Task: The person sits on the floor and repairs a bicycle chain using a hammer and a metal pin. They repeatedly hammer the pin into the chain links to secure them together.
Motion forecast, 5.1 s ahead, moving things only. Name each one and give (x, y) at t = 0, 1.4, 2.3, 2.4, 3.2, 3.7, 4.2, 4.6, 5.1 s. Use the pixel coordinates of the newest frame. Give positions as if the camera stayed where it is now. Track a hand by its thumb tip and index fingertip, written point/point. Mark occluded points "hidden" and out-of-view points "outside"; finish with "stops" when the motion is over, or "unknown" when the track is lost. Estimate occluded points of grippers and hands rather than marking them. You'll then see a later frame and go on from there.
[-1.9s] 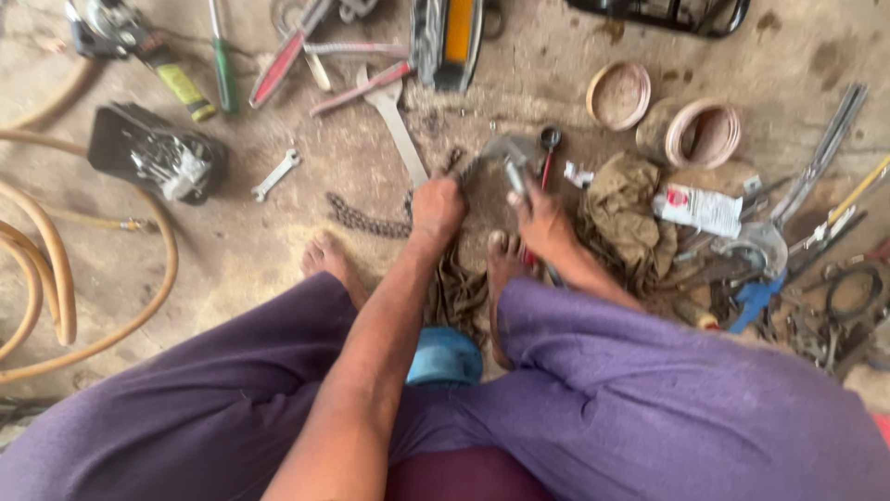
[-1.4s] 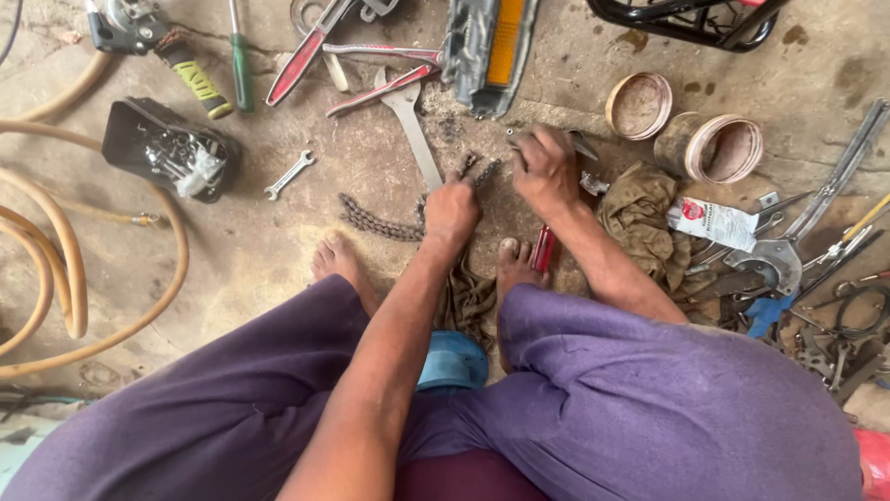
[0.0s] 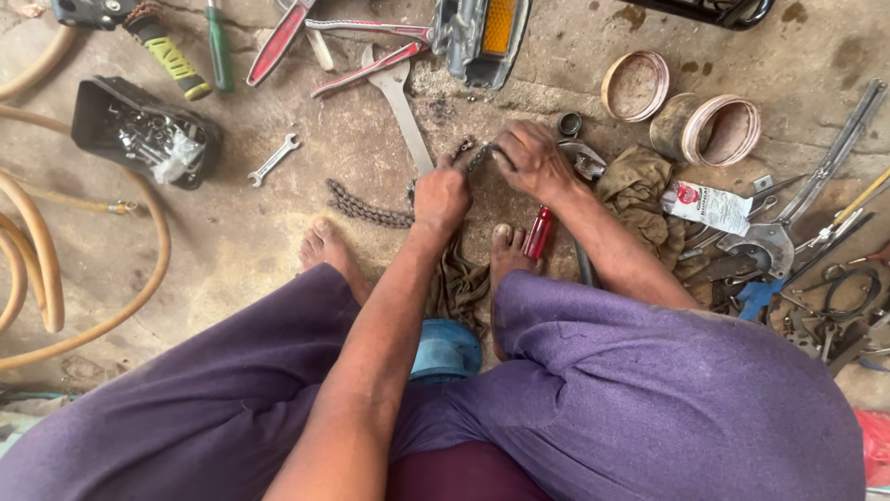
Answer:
steel claw hammer: (584, 188) (584, 188) (561, 190) (545, 196) (599, 166) (599, 166) (599, 166) (599, 166) (594, 174)
right hand: (494, 142)/(495, 139) (490, 145)/(483, 139) (554, 216)/(560, 198) (539, 216)/(546, 180) (565, 192)/(567, 174) (538, 194)/(542, 192) (497, 152)/(505, 148) (499, 154)/(507, 147) (582, 180)/(613, 153)

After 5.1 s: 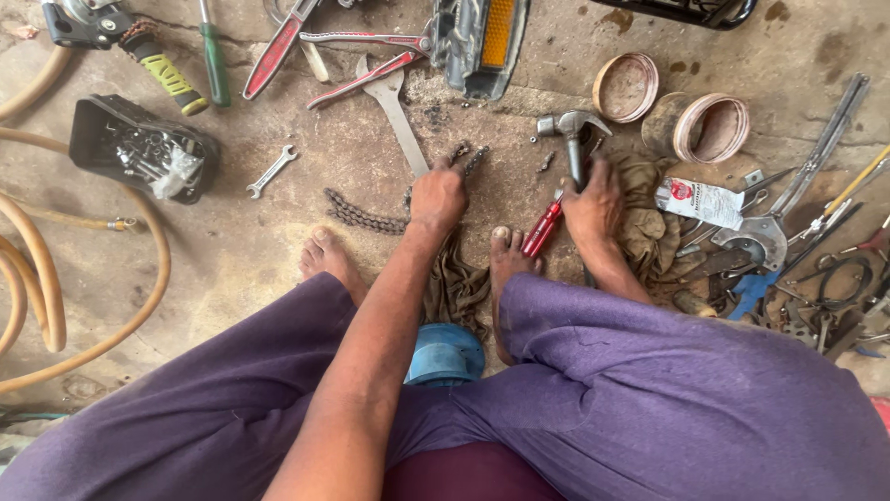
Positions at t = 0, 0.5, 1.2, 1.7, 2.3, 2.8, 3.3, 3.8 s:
steel claw hammer: (576, 167) (534, 189) (559, 174) (566, 171) stops
long bicycle chain: (388, 224) (387, 218) (389, 222) (382, 224) (368, 206) (406, 225) (399, 216) (395, 207)
left hand: (449, 184)/(455, 177) (448, 177)/(456, 167) (462, 175)/(454, 167) (466, 181)/(461, 180) (489, 183)/(501, 184) (514, 155)/(534, 158) (446, 117)/(455, 119) (454, 109)/(451, 111)
right hand: (568, 176)/(597, 147) (526, 196)/(534, 168) (556, 175)/(565, 162) (526, 187)/(528, 180) (580, 151)/(579, 133) (592, 72)/(540, 101) (467, 87)/(446, 108) (467, 80)/(455, 96)

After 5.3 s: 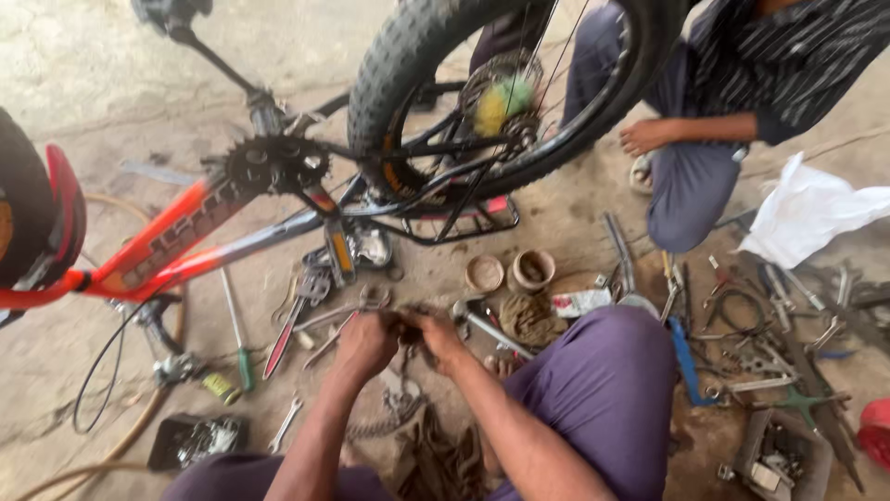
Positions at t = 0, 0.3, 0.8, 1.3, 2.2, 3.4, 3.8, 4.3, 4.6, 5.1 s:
long bicycle chain: (392, 416) (395, 413) (397, 410) (401, 405) (403, 411) (403, 406) (401, 424) (409, 435) (409, 435) (380, 418)
short piece of bicycle chain: hidden hidden hidden hidden hidden (443, 300) (495, 298) (493, 309) (490, 308) (437, 297)
left hand: (401, 327)/(405, 323) (400, 322)/(391, 321) (394, 316)/(388, 312) (404, 322)/(396, 316) (413, 331)/(410, 334) (443, 312)/(431, 278) (395, 353)/(401, 342) (422, 378)/(420, 368) (403, 356)/(401, 351) (397, 323)/(391, 328)
right hand: (407, 309)/(402, 313) (402, 304)/(397, 312) (403, 300)/(396, 304) (410, 299)/(397, 304) (411, 300)/(417, 315) (449, 278)/(444, 285) (502, 271)/(496, 251) (493, 284)/(486, 275) (489, 283)/(482, 274) (437, 310)/(428, 297)

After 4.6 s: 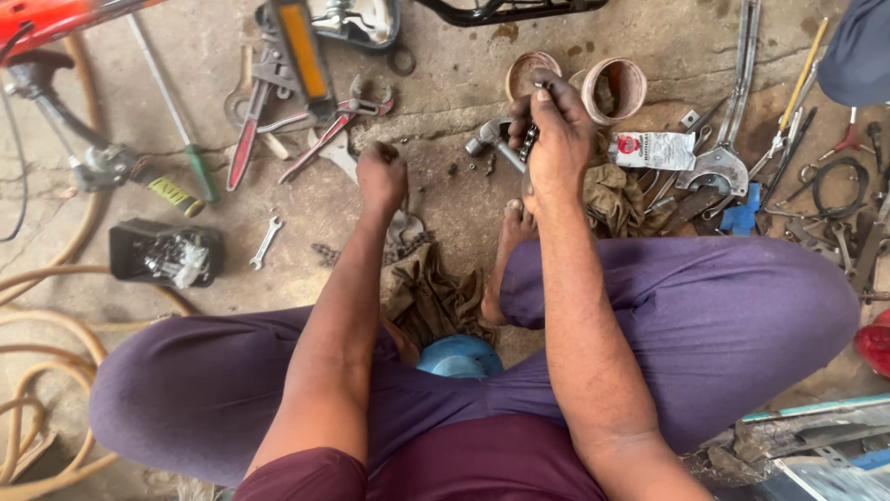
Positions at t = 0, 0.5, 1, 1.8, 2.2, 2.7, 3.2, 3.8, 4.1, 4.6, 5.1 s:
long bicycle chain: (402, 248) (371, 272) (370, 279) (374, 270) (376, 274) (373, 265) (376, 265) (374, 276) (374, 278) (384, 267) (366, 270)
short piece of bicycle chain: (531, 135) (464, 122) (451, 122) (450, 151) (462, 146) (463, 135) (456, 143) (442, 152) (438, 168) (452, 151) (331, 158)
left hand: (400, 160)/(398, 154) (400, 154)/(390, 155) (381, 131)/(396, 151) (429, 165)/(445, 149) (443, 180)/(450, 146) (450, 175)/(457, 129) (437, 155)/(446, 144) (405, 158)/(416, 150) (418, 173)/(427, 161) (427, 163)/(431, 159) (304, 187)/(318, 178)
right hand: (540, 95)/(533, 78) (462, 143)/(451, 118) (447, 144)/(436, 113) (448, 148)/(445, 134) (468, 149)/(465, 133) (473, 128)/(469, 118) (455, 146)/(453, 134) (441, 164)/(434, 137) (439, 175)/(430, 155) (459, 165)/(430, 141) (315, 163)/(339, 168)

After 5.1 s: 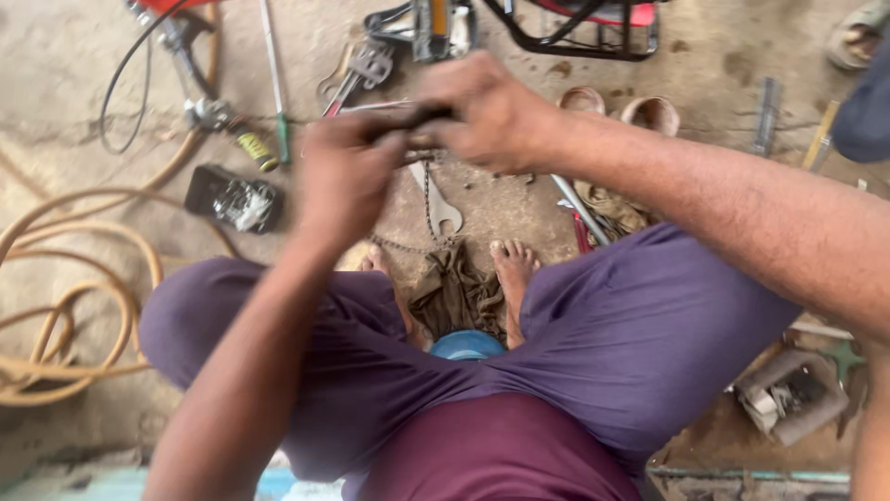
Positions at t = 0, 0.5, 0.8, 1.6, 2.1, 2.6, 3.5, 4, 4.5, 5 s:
long bicycle chain: (426, 223) (374, 237) (384, 267) (227, 234) (275, 185) (302, 188) (309, 190) stops
short piece of bicycle chain: (423, 117) (361, 139) (474, 194) (480, 168) (496, 165) (494, 172) (496, 183) stops
left hand: (392, 141)/(403, 140) (350, 155)/(346, 138) (467, 203)/(465, 195) (177, 198)/(173, 183) (430, 122)/(429, 105) (443, 177)/(444, 171) (468, 208)/(462, 205) (472, 215)/(469, 213) (469, 214)/(475, 199) (469, 209)/(476, 194)
right hand: (411, 117)/(426, 128) (368, 147)/(373, 139) (471, 190)/(470, 186) (477, 178)/(474, 170) (493, 168)/(487, 159) (494, 189)/(486, 187) (488, 196)/(486, 185) (491, 202)/(487, 188) (490, 202)/(486, 190) (494, 198)/(472, 186)

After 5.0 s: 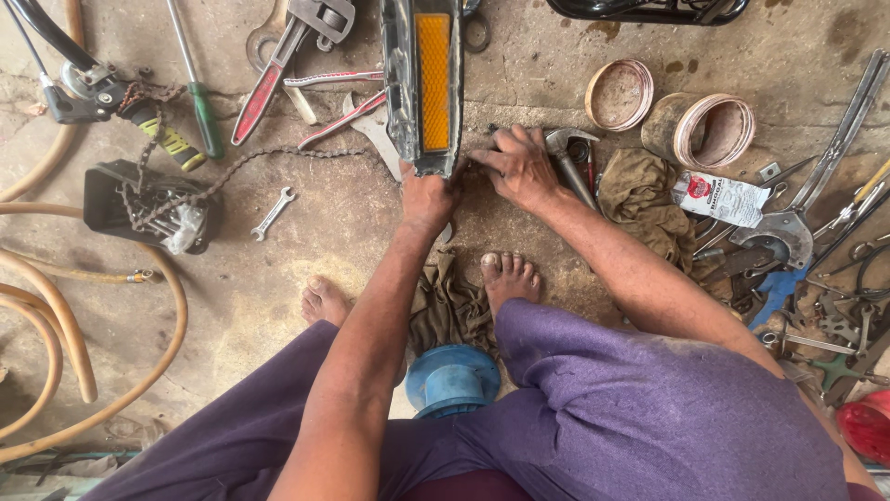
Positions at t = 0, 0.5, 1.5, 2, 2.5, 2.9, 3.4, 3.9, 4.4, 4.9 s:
steel claw hammer: (574, 178) (574, 178) (574, 178) (574, 178) (574, 178) (574, 178) (574, 178) (566, 178) (567, 188) (533, 197)
left hand: (457, 179)/(467, 161) (459, 171)/(456, 174) (465, 169)/(461, 163) stops
right hand: (488, 163)/(462, 149) (480, 169)/(475, 155) (481, 163)/(480, 149) (486, 166)/(483, 151) (482, 165)/(473, 144) (480, 167)/(471, 153) (480, 164)/(473, 150) (548, 173)/(559, 147) (555, 195)/(565, 175) (525, 194)/(519, 175)

